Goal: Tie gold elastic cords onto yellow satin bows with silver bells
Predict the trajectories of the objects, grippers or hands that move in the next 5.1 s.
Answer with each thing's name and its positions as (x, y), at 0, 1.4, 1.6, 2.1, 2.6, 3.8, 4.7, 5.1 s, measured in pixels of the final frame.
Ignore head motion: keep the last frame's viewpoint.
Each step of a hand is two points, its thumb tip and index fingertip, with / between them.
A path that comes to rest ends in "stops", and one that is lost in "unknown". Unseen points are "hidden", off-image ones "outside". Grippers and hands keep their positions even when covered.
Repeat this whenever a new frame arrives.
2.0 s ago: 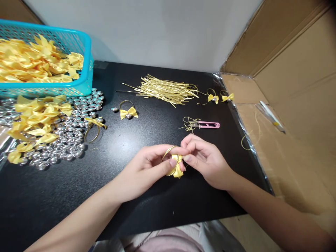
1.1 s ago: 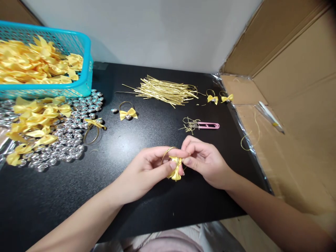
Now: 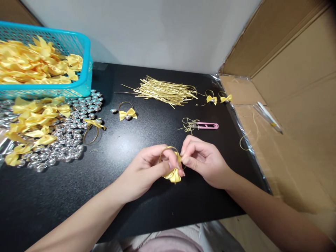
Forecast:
yellow satin bow with silver bell and loop: (174, 169) (175, 167) (176, 167) (177, 167) (177, 167) (175, 163) (173, 157) (172, 160)
gold elastic cord: (182, 161) (180, 162) (180, 163) (181, 165) (181, 164) (181, 164) (175, 174) (176, 175)
left hand: (179, 163)/(179, 171) (181, 168)/(174, 171) (183, 169)/(176, 171) (184, 172)/(178, 172) (182, 176)/(178, 171) (182, 165)/(174, 165) (177, 163)/(177, 169) (179, 166)/(179, 168)
right hand: (181, 161)/(187, 167) (180, 163)/(185, 169) (180, 162)/(185, 170) (181, 161)/(185, 170) (180, 162)/(183, 170) (178, 161)/(181, 165) (180, 160)/(176, 165) (179, 163)/(173, 164)

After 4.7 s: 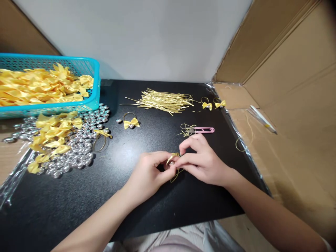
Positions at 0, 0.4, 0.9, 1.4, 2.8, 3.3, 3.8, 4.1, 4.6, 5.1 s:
yellow satin bow with silver bell and loop: (172, 160) (172, 162) (173, 169) (174, 169) (169, 170) (169, 170) (168, 170) (168, 171) (169, 171) (171, 173)
gold elastic cord: (175, 175) (176, 176) (176, 181) (176, 180) (198, 146) (203, 144) (210, 141) (213, 141) (214, 140) (217, 142)
left hand: (176, 165)/(177, 171) (178, 168)/(179, 170) (180, 176)/(172, 182) (181, 174)/(175, 179) (175, 177)/(173, 173) (173, 178)/(172, 175) (174, 179)/(172, 175) (173, 179)/(173, 175) (175, 179)/(173, 175) (176, 186)/(174, 174)
right hand: (178, 162)/(175, 167) (178, 164)/(173, 166) (176, 173)/(179, 174) (181, 168)/(184, 172) (225, 113)/(237, 105) (237, 107)/(251, 102) (252, 110)/(272, 99) (257, 111)/(282, 101) (265, 107)/(288, 101) (272, 103)/(291, 97)

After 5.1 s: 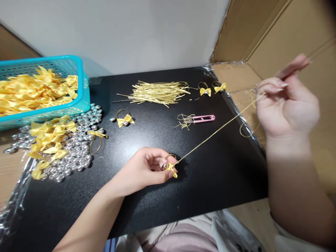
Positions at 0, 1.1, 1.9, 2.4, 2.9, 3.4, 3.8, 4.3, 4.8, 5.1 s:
yellow satin bow with silver bell and loop: (170, 167) (164, 155) (174, 149) (169, 147) (167, 145) (162, 143) (159, 143) (160, 143) (158, 141) (156, 141)
gold elastic cord: (219, 130) (212, 127) (212, 129) (194, 129) (217, 96) (182, 135) (171, 145) (167, 145) (164, 146) (163, 143)
left hand: (176, 180)/(174, 169) (169, 159)/(168, 156) (174, 155)/(176, 146) (172, 149)/(173, 141) (172, 149)/(172, 138) (164, 148)/(166, 133) (160, 148)/(163, 134) (161, 146)/(162, 134) (157, 145)/(159, 131) (156, 144)/(158, 131)
right hand: (282, 76)/(308, 63) (277, 75)/(307, 71) (273, 75)/(282, 75) (223, 86)/(224, 91) unknown

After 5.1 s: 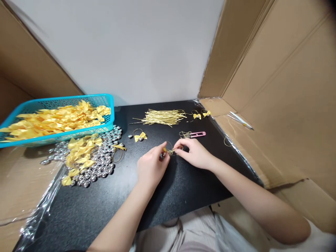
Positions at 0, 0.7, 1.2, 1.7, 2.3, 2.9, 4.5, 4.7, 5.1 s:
yellow satin bow with silver bell and loop: (165, 151) (160, 149) (156, 147) (156, 140) (168, 151) (160, 151) (168, 151) (169, 150) (155, 142)
gold elastic cord: (172, 150) (183, 146) (183, 140) (188, 147) (193, 158) (189, 156) (184, 159) (173, 158) (181, 174)
left hand: (165, 153)/(166, 144) (162, 151)/(162, 143) (157, 147)/(157, 140) (159, 142)/(153, 134) (169, 146)/(161, 143) (161, 149)/(154, 148) (168, 151)/(163, 152) (169, 151)/(164, 146) (154, 142)/(149, 141)
right hand: (176, 152)/(175, 152) (191, 136)/(193, 140) (209, 131)/(217, 139) (217, 142)/(220, 147) (200, 132)/(205, 137) (192, 145)/(191, 147) (184, 155)/(187, 159) (166, 166)/(172, 168) (226, 194)/(228, 201)

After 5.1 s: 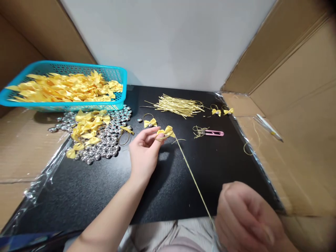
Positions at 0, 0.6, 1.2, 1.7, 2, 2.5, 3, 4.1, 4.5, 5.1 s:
yellow satin bow with silver bell and loop: (166, 132) (170, 136) (177, 140) (180, 143) (180, 143) (181, 144) (184, 146) stops
gold elastic cord: (194, 179) (190, 184) (176, 179) (177, 178) (177, 177) (178, 173) (180, 173) stops
left hand: (167, 133)/(160, 130) (170, 137)/(164, 134) (177, 141)/(170, 136) (180, 147)/(175, 144) (180, 146)/(174, 145) (180, 148)/(174, 147) (182, 150)/(176, 149) (187, 155)/(181, 151) (186, 154)/(182, 149) (186, 153)/(183, 149)
right hand: (270, 238)/(255, 232) (222, 228)/(205, 224) (178, 148)/(179, 151) (179, 145)/(179, 149) (179, 145)/(179, 148) (179, 146)/(184, 150) (180, 149)/(180, 146) (182, 152)/(183, 152) (181, 149)/(181, 151) (183, 149)/(182, 149)

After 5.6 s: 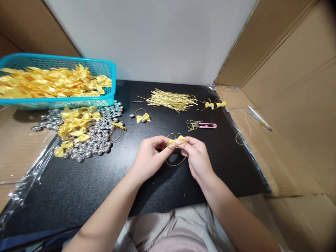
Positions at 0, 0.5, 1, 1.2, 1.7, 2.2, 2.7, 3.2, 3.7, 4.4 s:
gold elastic cord: (176, 164) (175, 164) (176, 164) (175, 164) (173, 162) (172, 160) (174, 160) (175, 156) (177, 160) (176, 160)
left hand: (179, 146)/(178, 148) (177, 144)/(174, 149) (177, 146)/(175, 149) (176, 144)/(175, 147) (173, 140)/(171, 146) (173, 141)/(172, 145) (177, 142)/(177, 144) (177, 143)/(179, 142) (178, 141)/(175, 142) (180, 141)/(175, 145)
right hand: (176, 142)/(176, 143) (175, 143)/(174, 146) (173, 144)/(174, 145) (173, 145)/(175, 143) (174, 145)/(180, 144) (176, 144)/(172, 147) (178, 141)/(177, 145) (179, 140)/(178, 145) (176, 139)/(178, 137) (174, 141)/(174, 146)

